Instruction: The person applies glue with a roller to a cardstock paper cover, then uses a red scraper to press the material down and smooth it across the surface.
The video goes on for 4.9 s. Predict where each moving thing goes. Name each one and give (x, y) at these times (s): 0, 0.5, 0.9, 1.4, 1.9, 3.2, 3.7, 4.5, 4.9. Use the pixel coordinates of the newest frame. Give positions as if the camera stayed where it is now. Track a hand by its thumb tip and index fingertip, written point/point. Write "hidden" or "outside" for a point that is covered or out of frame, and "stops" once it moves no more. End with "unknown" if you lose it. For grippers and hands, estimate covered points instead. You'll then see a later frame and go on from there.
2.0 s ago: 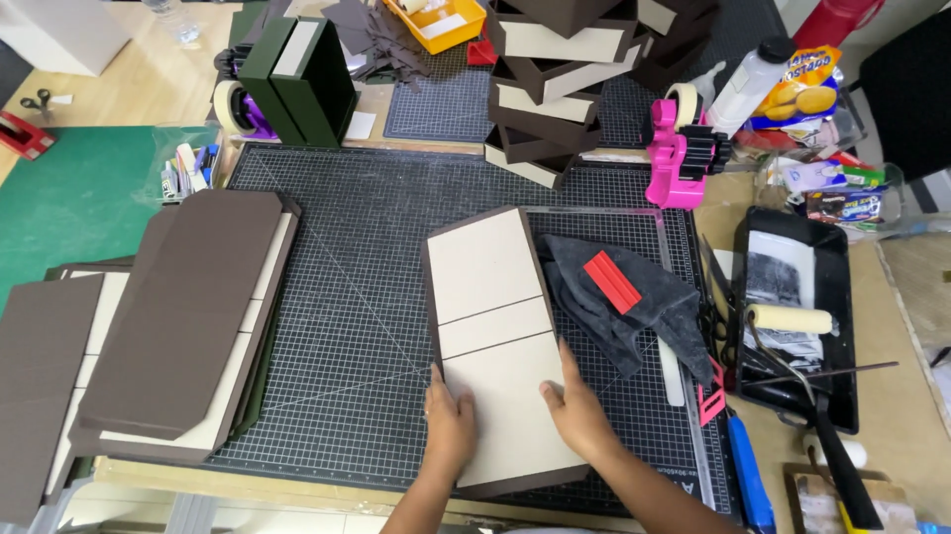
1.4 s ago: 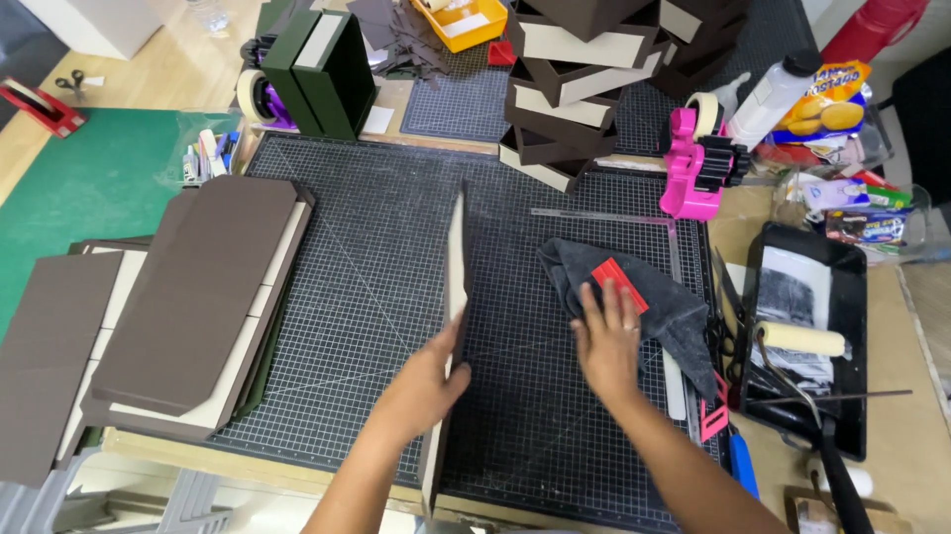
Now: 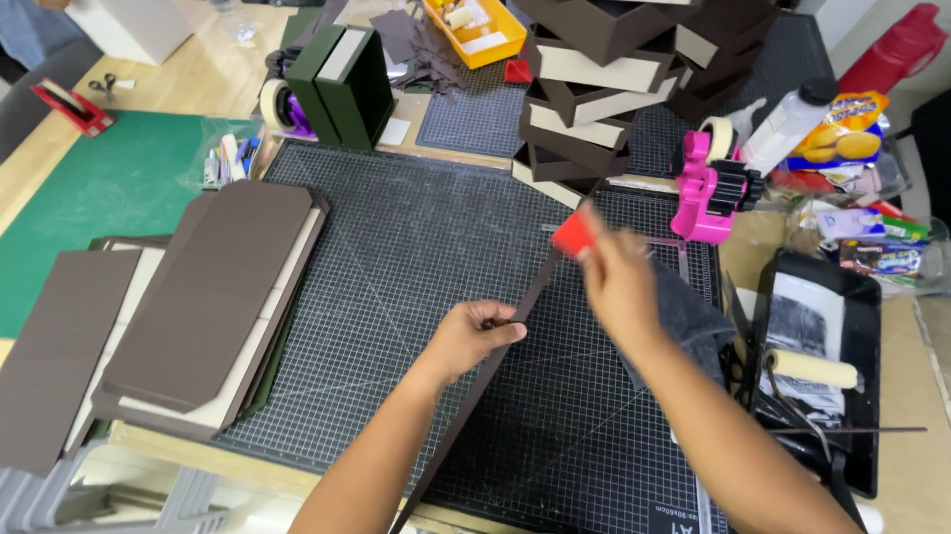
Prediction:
brown and cream cardstock cover: (489, 366) (478, 402) (467, 400) (449, 422) (434, 413) (437, 389) (462, 424) (480, 420) (503, 418)
red scraper: (575, 234) (484, 358) (473, 369) (456, 390) (360, 493) (603, 430) (587, 489) stops
left hand: (523, 335)/(520, 322) (500, 414)/(497, 410) (475, 410)/(470, 414) (436, 470)/(433, 471) (386, 524)/(398, 514) (371, 510)/(385, 479) outside (364, 477)/(378, 450) (502, 457)/(496, 420)
right hand: (587, 249)/(583, 205) (510, 376)/(488, 332) (491, 390)/(482, 342) (477, 408)/(476, 362) (401, 505)/(385, 460) (606, 440)/(629, 409) (510, 379)/(480, 387) (437, 452)/(414, 423) (515, 429)/(534, 346)

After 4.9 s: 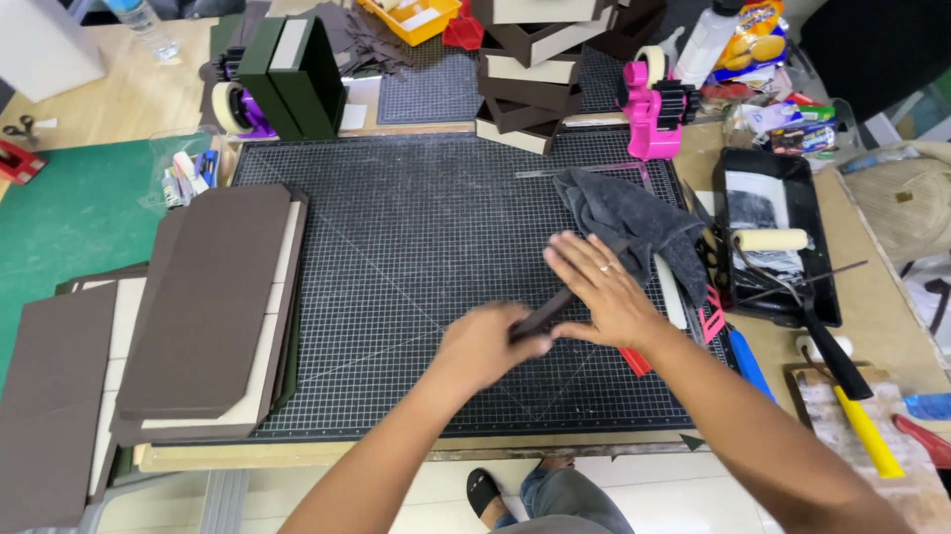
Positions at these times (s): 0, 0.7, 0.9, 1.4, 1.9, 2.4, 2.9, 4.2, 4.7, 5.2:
brown and cream cardstock cover: (538, 319) (572, 290) (557, 313) (543, 325) (510, 341) (487, 346) (470, 362) (445, 335) (540, 299) (584, 310)
red scraper: (636, 360) (631, 327) (656, 268) (598, 271) (527, 322) (456, 370) (412, 407) (652, 346) (659, 337) (659, 337)
left hand: (548, 347)/(530, 326) (582, 304)/(575, 298) (585, 300)/(577, 295) (583, 303)/(578, 298) (512, 359)/(508, 349) (447, 392)/(448, 393) (401, 433)/(406, 431) (406, 455)/(404, 436) (587, 453)/(565, 371) (578, 283)/(576, 274)
right hand: (547, 333)/(548, 252) (635, 343)/(642, 329) (652, 287)/(675, 253) (608, 292)/(603, 258) (536, 350)/(530, 320) (473, 391)/(469, 342) (436, 428)/(420, 379) (647, 362)/(668, 324) (605, 349)/(597, 299) (626, 349)/(614, 303)

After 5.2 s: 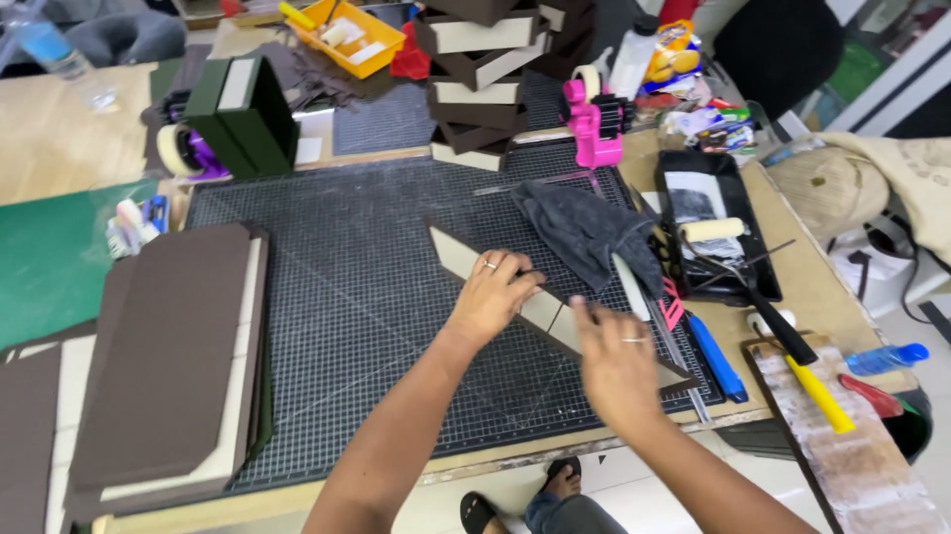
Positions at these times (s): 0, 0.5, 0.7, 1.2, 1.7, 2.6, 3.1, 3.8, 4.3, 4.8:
brown and cream cardstock cover: (550, 313) (553, 302) (546, 300) (579, 304) (583, 296) (583, 285) (593, 288) (588, 290) (579, 293) (571, 291)
glue roller with black handle: (744, 280) (744, 280) (744, 280) (744, 280) (735, 274) (730, 210) (739, 249) (743, 238) (764, 266) (770, 249)
left hand: (541, 289)/(538, 280) (539, 244)/(520, 261) (514, 228)/(496, 249) (594, 288)/(578, 283) (599, 284)/(582, 280) (604, 280)/(587, 278) (606, 277)/(592, 275) (602, 280)/(588, 278) (599, 282)/(582, 286) (592, 271)/(576, 281)
right hand: (593, 345)/(576, 303) (586, 331)/(596, 276) (615, 346)/(624, 294) (697, 304)/(729, 285) (746, 314)/(748, 286) (741, 216)/(743, 201) (768, 258)/(761, 246) (770, 246)/(761, 237) (790, 267)/(778, 255) (841, 299)/(824, 262)

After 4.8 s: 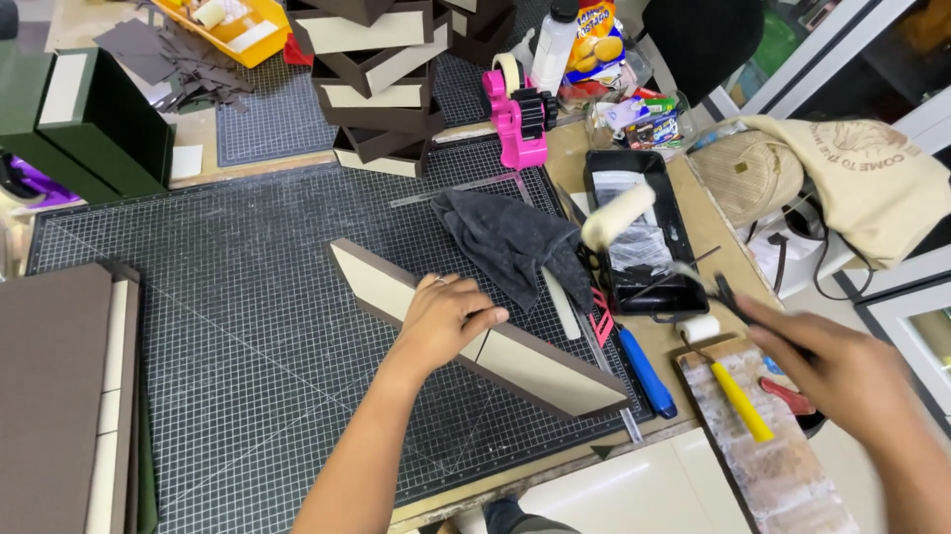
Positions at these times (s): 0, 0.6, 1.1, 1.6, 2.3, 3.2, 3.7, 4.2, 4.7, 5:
brown and cream cardstock cover: (484, 338) (473, 344) (478, 351) (480, 347) (460, 345) (454, 334) (449, 335) (441, 336) (461, 337) (456, 338)
glue roller with black handle: (691, 276) (674, 413) (695, 420) (714, 431) (568, 367) (606, 380) (495, 350) (553, 367) (526, 352) (470, 316)
left hand: (505, 316)/(490, 323) (484, 296)/(502, 288) (480, 301)/(501, 295) (481, 298)/(502, 294) (413, 262)/(434, 254) (359, 222)/(391, 220) (348, 222)/(384, 222) (324, 218)/(371, 220) (339, 277)/(333, 255) (351, 273)/(351, 260)
right hand: (758, 343)/(742, 301) (796, 478)/(764, 413) (822, 484)/(784, 423) (820, 504)/(790, 435) (652, 419)/(632, 375) (717, 445)/(696, 380) (579, 393)/(557, 350) (641, 426)/(619, 375) (611, 402)/(591, 353) (545, 363)/(531, 322)

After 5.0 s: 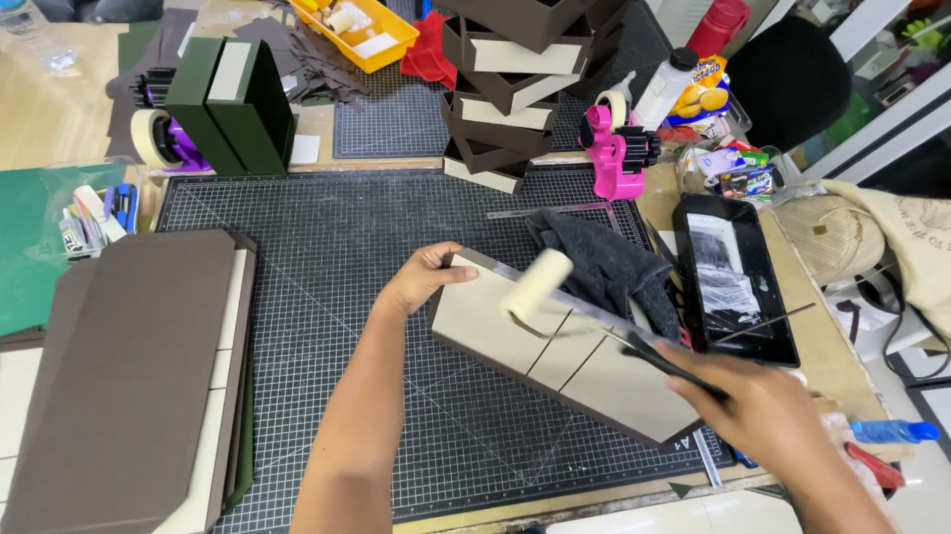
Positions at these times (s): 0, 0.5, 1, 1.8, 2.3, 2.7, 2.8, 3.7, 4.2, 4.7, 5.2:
brown and cream cardstock cover: (568, 350) (588, 367) (626, 390) (658, 413) (617, 401) (591, 392) (582, 387) (492, 309) (456, 347) (408, 370) (432, 375)
glue roller with black handle: (606, 329) (614, 335) (625, 345) (690, 388) (806, 322) (761, 342) (748, 334) stops
dark grey cloth: (606, 267) (606, 267) (606, 267) (606, 267) (606, 267) (606, 267) (606, 267) (606, 267) (603, 269) (612, 253) (529, 397)
left hand: (476, 274)/(476, 262) (493, 288)/(500, 271) (513, 305)/(523, 289) (543, 323)/(549, 303) (503, 328)/(501, 313) (456, 335)/(454, 313) (445, 333)/(443, 312) (631, 464)/(507, 378) (429, 424)/(322, 426) (331, 428)/(181, 453) (394, 429)/(251, 429)
right hand: (675, 386)/(661, 345) (698, 392)/(677, 348) (720, 405)/(700, 360) (808, 461)/(790, 408) (840, 385)/(850, 354) (770, 402)/(790, 359) (759, 436)/(769, 370) (553, 418)/(537, 397) (598, 300)/(631, 310) (646, 264)/(664, 236) (477, 445)/(470, 428)

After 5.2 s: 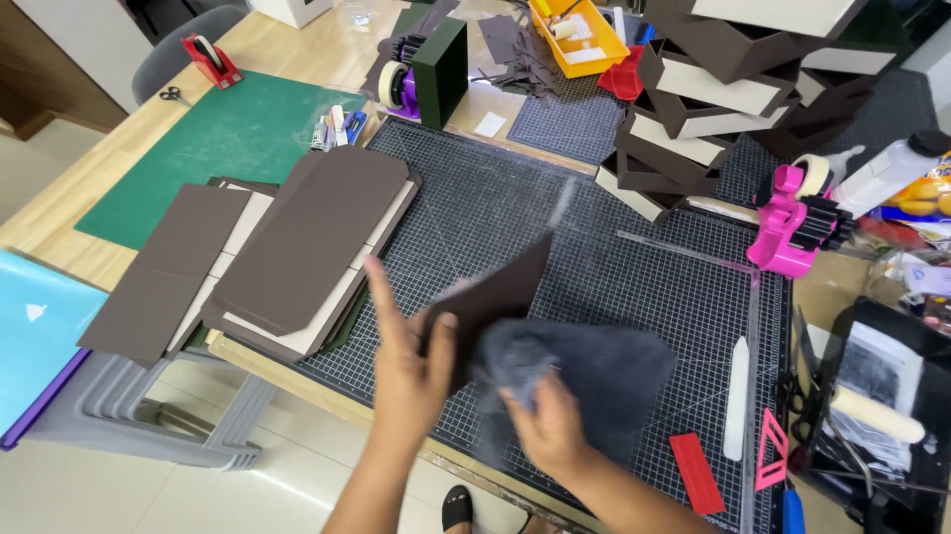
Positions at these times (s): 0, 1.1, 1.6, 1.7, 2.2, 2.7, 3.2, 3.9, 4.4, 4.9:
brown and cream cardstock cover: (493, 297) (501, 356) (486, 382) (493, 375) (533, 344) (581, 375) (576, 381) (597, 385) (593, 374) (636, 381)
dark grey cloth: (572, 383) (565, 323) (675, 224) (697, 230) (684, 273) (684, 273) (684, 273) (692, 279) (683, 280) (683, 280)
left hand: (449, 320)/(364, 264) (419, 411)/(321, 342) (331, 448)/(179, 401) (318, 419)/(171, 357) (408, 339)/(339, 272) (463, 353)/(404, 301) (461, 310)/(430, 247) (603, 291)/(595, 295) (653, 351)/(668, 282) (639, 395)/(680, 332)
right hand: (508, 394)/(509, 378) (588, 308)/(626, 292) (736, 204)/(752, 203) (761, 219)/(779, 211) (701, 305)/(705, 282) (743, 358)/(759, 354) (729, 369)/(763, 363) (734, 378)/(766, 363) (734, 363)/(768, 355) (737, 444)/(761, 450)

